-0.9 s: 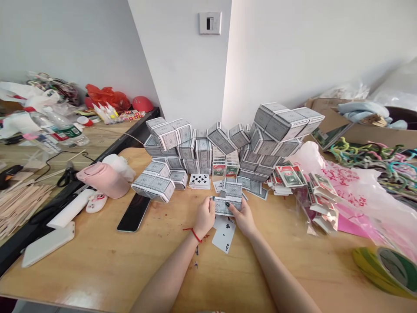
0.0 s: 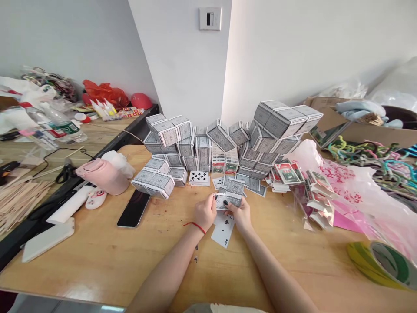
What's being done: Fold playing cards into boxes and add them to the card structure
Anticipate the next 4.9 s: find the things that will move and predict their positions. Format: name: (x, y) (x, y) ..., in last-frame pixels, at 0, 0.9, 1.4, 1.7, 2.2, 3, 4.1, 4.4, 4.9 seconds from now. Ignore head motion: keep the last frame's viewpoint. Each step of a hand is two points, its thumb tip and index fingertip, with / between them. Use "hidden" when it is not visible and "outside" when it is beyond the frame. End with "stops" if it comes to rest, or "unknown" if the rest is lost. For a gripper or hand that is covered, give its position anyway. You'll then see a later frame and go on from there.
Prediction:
partly folded playing-card box: (230, 196) (214, 183) (216, 184) (219, 184) (223, 187) (214, 205) (212, 198) (216, 204) (217, 205)
clubs playing card: (222, 220) (227, 206) (231, 204) (230, 204) (234, 205) (232, 213) (233, 201) stops
left hand: (214, 200)/(216, 195) (203, 190)/(203, 188) (205, 191)/(205, 188) (207, 191)/(208, 188) (212, 195)/(212, 192) (208, 197)/(206, 181) (208, 196)/(201, 180) (209, 201)/(205, 185) (211, 202)/(208, 193)
right hand: (226, 202)/(231, 198) (228, 207)/(228, 208) (233, 200)/(232, 200) (233, 201)/(230, 199) (234, 201)/(232, 201) (230, 206)/(228, 208) (235, 203)/(237, 201) stops

